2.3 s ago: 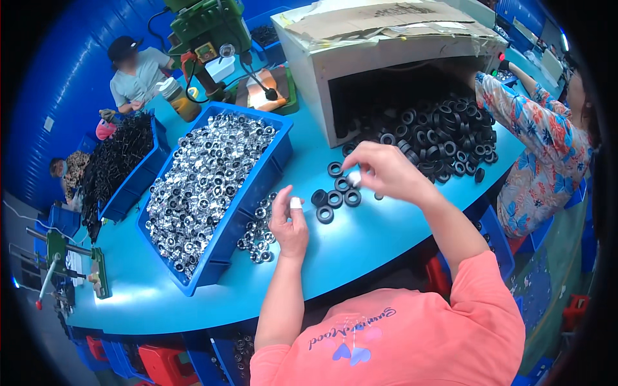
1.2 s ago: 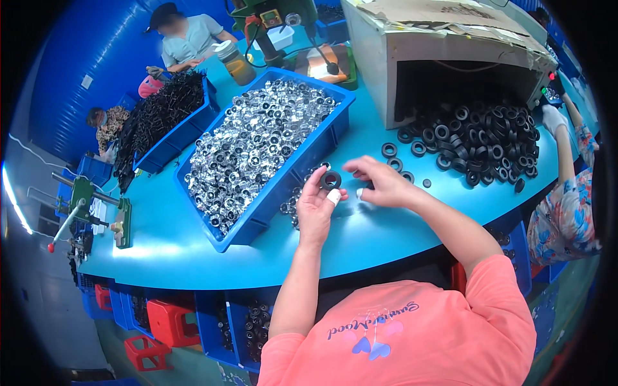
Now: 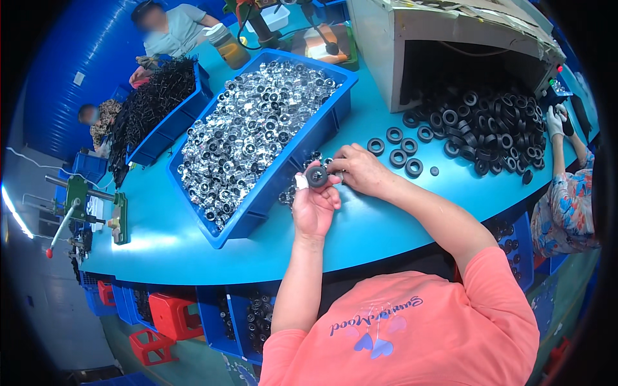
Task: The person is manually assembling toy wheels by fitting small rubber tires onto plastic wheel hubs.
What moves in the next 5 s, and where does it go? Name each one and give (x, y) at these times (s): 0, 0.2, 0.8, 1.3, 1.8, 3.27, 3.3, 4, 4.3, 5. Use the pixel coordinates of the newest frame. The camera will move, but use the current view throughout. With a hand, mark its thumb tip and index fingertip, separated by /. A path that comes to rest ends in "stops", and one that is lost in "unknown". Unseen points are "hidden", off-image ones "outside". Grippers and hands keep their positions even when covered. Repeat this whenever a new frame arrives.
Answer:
black rubber tire: (317, 177) (317, 177) (327, 181) (321, 181) (321, 180) (335, 176) (336, 176) (340, 178) (340, 181) (340, 183)
chrome wheel hub: hidden (338, 171) (345, 167) (342, 170) (342, 172) (340, 182) (341, 182) (342, 181) (342, 184) (340, 187)
left hand: (293, 176)/(317, 164) (294, 176)/(317, 165) (307, 182)/(315, 173) (299, 181)/(320, 179) (299, 179)/(321, 175) (331, 180)/(334, 163) (330, 180)/(335, 163) (341, 186)/(337, 166) (352, 195)/(339, 169) (344, 192)/(337, 169)
right hand: (342, 175)/(330, 168) (346, 171)/(331, 164) (350, 177)/(338, 160) (347, 180)/(338, 163) (344, 186)/(340, 166) (340, 186)/(335, 166) (341, 185)/(335, 164) (346, 182)/(341, 169) (342, 186)/(343, 174) (337, 189)/(337, 178)

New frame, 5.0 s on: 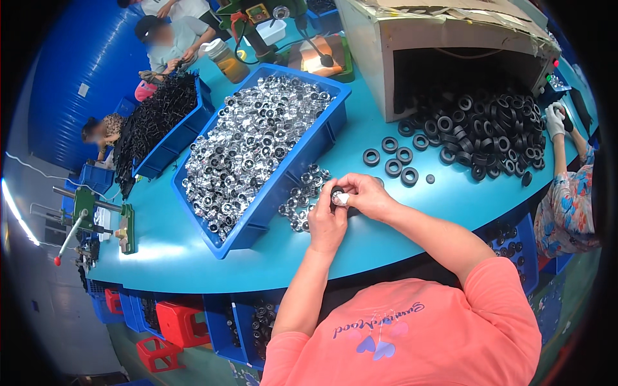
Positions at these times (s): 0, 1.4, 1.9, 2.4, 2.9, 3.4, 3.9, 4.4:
chrome wheel hub: (337, 198) (335, 194) (344, 193) (445, 93) hidden hidden hidden hidden
left hand: (341, 202)/(334, 181) (338, 201)/(330, 181) (347, 202)/(336, 181) (384, 194)/(372, 156) (397, 201)/(401, 184) (401, 212)/(408, 197) (402, 210)/(409, 198) (385, 191)/(378, 168)
right hand: (335, 200)/(334, 189) (331, 197)/(329, 188) (341, 198)/(331, 196) (444, 90)/(436, 90) (384, 70)/(378, 62) (364, 62)/(364, 54) (370, 54)/(370, 45) (400, 137)/(398, 121)

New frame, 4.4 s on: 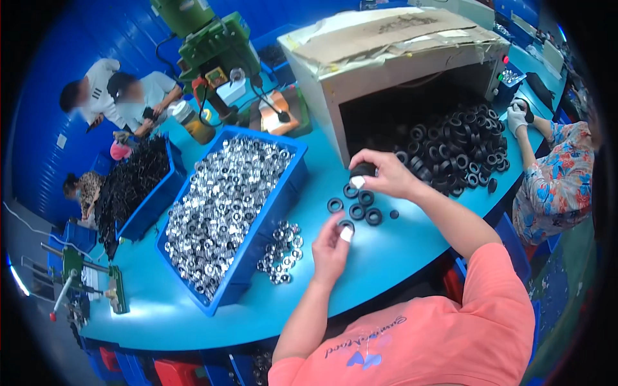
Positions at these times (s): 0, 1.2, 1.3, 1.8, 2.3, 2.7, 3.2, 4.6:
chrome wheel hub: hidden (348, 201) (342, 192) (334, 217) (343, 207) (336, 216) (331, 220) (330, 223)
black rubber tire: (363, 172) (331, 223) (327, 222) (331, 219) (316, 216) (317, 217) (325, 217) (322, 219)
left hand: (352, 235)/(342, 215) (341, 231)/(327, 213) (338, 230)/(323, 212) (338, 228)/(324, 207) (322, 224)/(316, 215) (322, 225)/(315, 215) (331, 227)/(323, 209) (321, 224)/(321, 213)
right hand: (358, 184)/(354, 169) (347, 203)/(335, 194) (342, 198)/(331, 190) (334, 219)/(327, 211) (338, 217)/(324, 200) (336, 219)/(327, 212) (334, 222)/(330, 214) (335, 230)/(324, 216)

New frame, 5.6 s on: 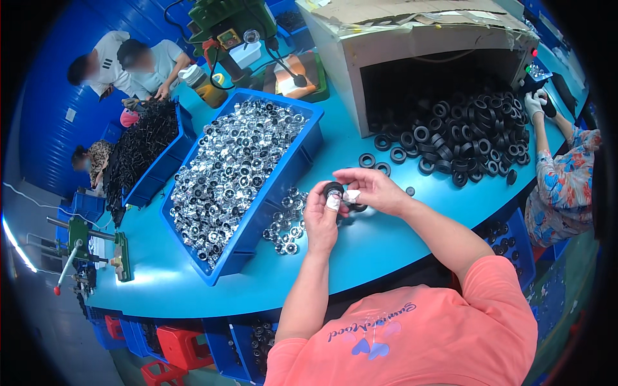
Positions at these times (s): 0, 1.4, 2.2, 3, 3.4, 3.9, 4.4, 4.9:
left hand: (336, 196)/(330, 184) (344, 203)/(336, 179) (335, 207)/(326, 184) (331, 205)/(326, 183) (330, 200)/(322, 179) (326, 203)/(322, 181) (327, 192)/(320, 177) (322, 192)/(320, 182)
right hand: (346, 199)/(335, 183) (344, 194)/(342, 185) (331, 194)/(332, 188) (330, 192)/(328, 186) (325, 191)/(323, 184) (325, 193)/(324, 185) (333, 183)/(326, 181) (334, 191)/(326, 185)

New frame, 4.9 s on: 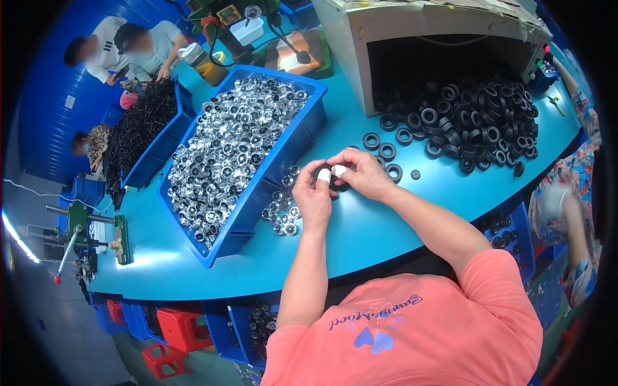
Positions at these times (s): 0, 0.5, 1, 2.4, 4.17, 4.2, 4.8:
black rubber tire: hidden hidden hidden hidden (338, 173) (333, 177) (299, 191)
left hand: (324, 171)/(322, 160) (341, 179)/(329, 154) (338, 180)/(329, 156) (336, 176)/(327, 161) (339, 194)/(328, 161) (337, 195)/(327, 162) (280, 189)/(305, 181)
right hand: (336, 170)/(328, 164) (336, 171)/(331, 162) (331, 169)/(329, 163) (338, 163)/(333, 165) (349, 181)/(328, 145) (344, 186)/(321, 149) (319, 187)/(305, 172)

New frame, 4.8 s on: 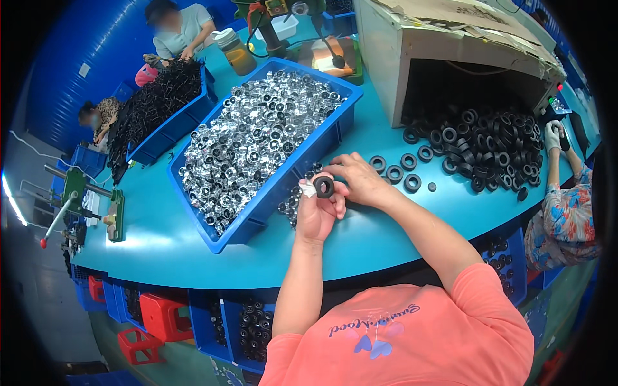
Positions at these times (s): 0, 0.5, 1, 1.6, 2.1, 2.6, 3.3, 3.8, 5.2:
chrome wheel hub: hidden (347, 160) (348, 170) (344, 174) (344, 176) (340, 181) (347, 173) (338, 185) (335, 178)
left hand: (305, 182)/(330, 177) (302, 179)/(326, 172) (303, 179)/(325, 171) (304, 179)/(325, 169) (303, 179)/(324, 168) (310, 181)/(326, 170) (307, 181)/(324, 169) (319, 180)/(333, 169) (341, 186)/(331, 166)
right hand: (339, 187)/(327, 171) (348, 173)/(341, 158) (347, 182)/(342, 165) (345, 187)/(340, 168) (344, 187)/(339, 171) (343, 190)/(339, 172) (344, 187)/(342, 167) (343, 195)/(337, 181) (341, 180)/(334, 175)

